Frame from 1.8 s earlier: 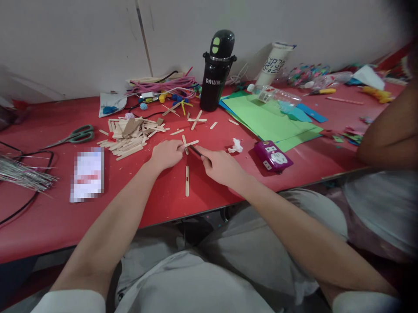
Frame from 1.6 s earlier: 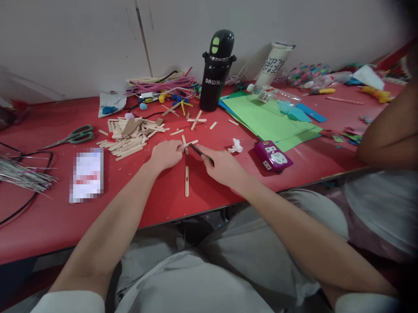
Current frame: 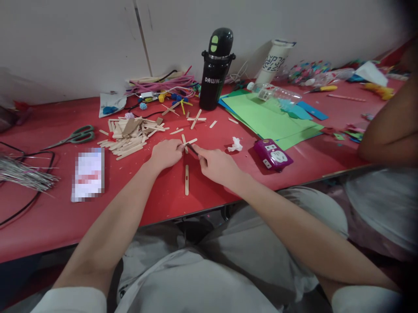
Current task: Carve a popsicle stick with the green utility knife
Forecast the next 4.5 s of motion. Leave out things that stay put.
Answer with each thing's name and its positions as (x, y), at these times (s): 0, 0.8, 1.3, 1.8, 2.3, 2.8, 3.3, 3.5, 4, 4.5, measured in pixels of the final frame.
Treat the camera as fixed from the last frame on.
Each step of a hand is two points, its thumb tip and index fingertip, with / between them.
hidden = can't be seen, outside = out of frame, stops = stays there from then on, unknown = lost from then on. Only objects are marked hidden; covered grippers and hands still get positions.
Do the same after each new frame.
green utility knife: (202, 156) (208, 154) (211, 150) (208, 153) (207, 154) (205, 153) stops
left hand: (182, 146)/(181, 153) (182, 146)/(182, 152) (183, 142)/(179, 151) (181, 135)/(172, 148) stops
right hand: (203, 159)/(192, 146) (210, 159)/(206, 140) (209, 151)/(201, 148) (207, 154)/(199, 152) (205, 155)/(199, 159) (205, 154)/(200, 159) (205, 157)/(200, 158) (204, 154)/(200, 158) (204, 157)/(198, 156) (204, 157)/(198, 155)

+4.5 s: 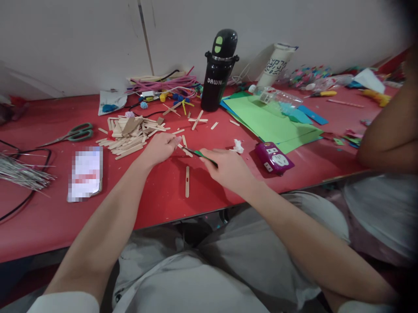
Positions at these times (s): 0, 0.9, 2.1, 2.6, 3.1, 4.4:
green utility knife: (204, 156) (205, 156) (212, 156) (211, 165) (209, 167) (208, 168)
left hand: (181, 138)/(172, 149) (182, 138)/(171, 148) (195, 135)/(189, 143) (190, 132)/(186, 142) (185, 132)/(180, 141) (184, 134)/(177, 142)
right hand: (205, 158)/(199, 156) (205, 159)/(199, 158) (215, 159)/(214, 162) (203, 157)/(208, 167) (195, 152)/(198, 163) (193, 153)/(196, 165)

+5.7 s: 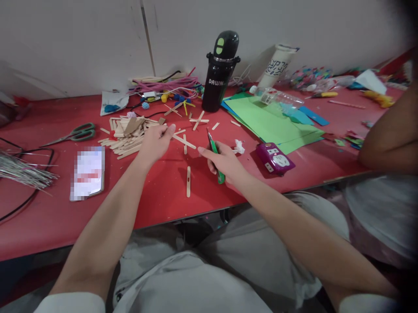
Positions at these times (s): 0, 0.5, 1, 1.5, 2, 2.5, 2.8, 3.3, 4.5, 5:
green utility knife: (216, 156) (223, 147) (222, 146) (208, 151) (204, 153) stops
wooden popsicle stick: (184, 142) (197, 148) (198, 147) (185, 130) (187, 131) (188, 131) (188, 132) (189, 131) (186, 143) (187, 143)
left hand: (175, 126)/(167, 142) (195, 146)/(187, 157) (197, 155)/(190, 163) (180, 138)/(177, 147) (182, 140)/(180, 148) (182, 141)/(180, 148) (181, 139)/(179, 147) (179, 137)/(180, 145) (180, 145)/(180, 152) (181, 145)/(180, 152)
right hand: (197, 148)/(207, 153) (206, 142)/(216, 142) (208, 141)/(213, 140) (196, 148)/(200, 153) (191, 150)/(197, 160) (192, 150)/(198, 160) (193, 149)/(200, 160) (194, 147)/(201, 158) (203, 157)/(199, 157) (204, 156)/(193, 151)

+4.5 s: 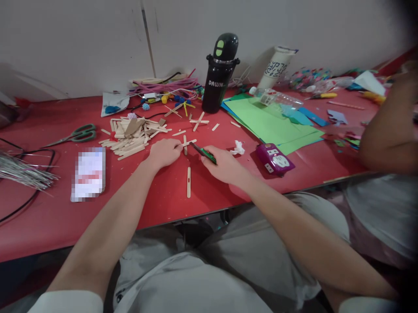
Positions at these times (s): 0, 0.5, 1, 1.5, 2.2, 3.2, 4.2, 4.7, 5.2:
short wooden popsicle stick: (185, 145) (185, 145) (185, 145) (185, 145) (185, 145) (185, 145) (185, 145) (201, 138) (202, 138)
right hand: (204, 158)/(200, 158) (204, 157)/(193, 152) (204, 158)/(191, 146) (204, 158)/(197, 146) (206, 161)/(193, 149) (205, 161)/(196, 153) (205, 161)/(198, 153) (216, 157)/(209, 149) (204, 161)/(196, 151)

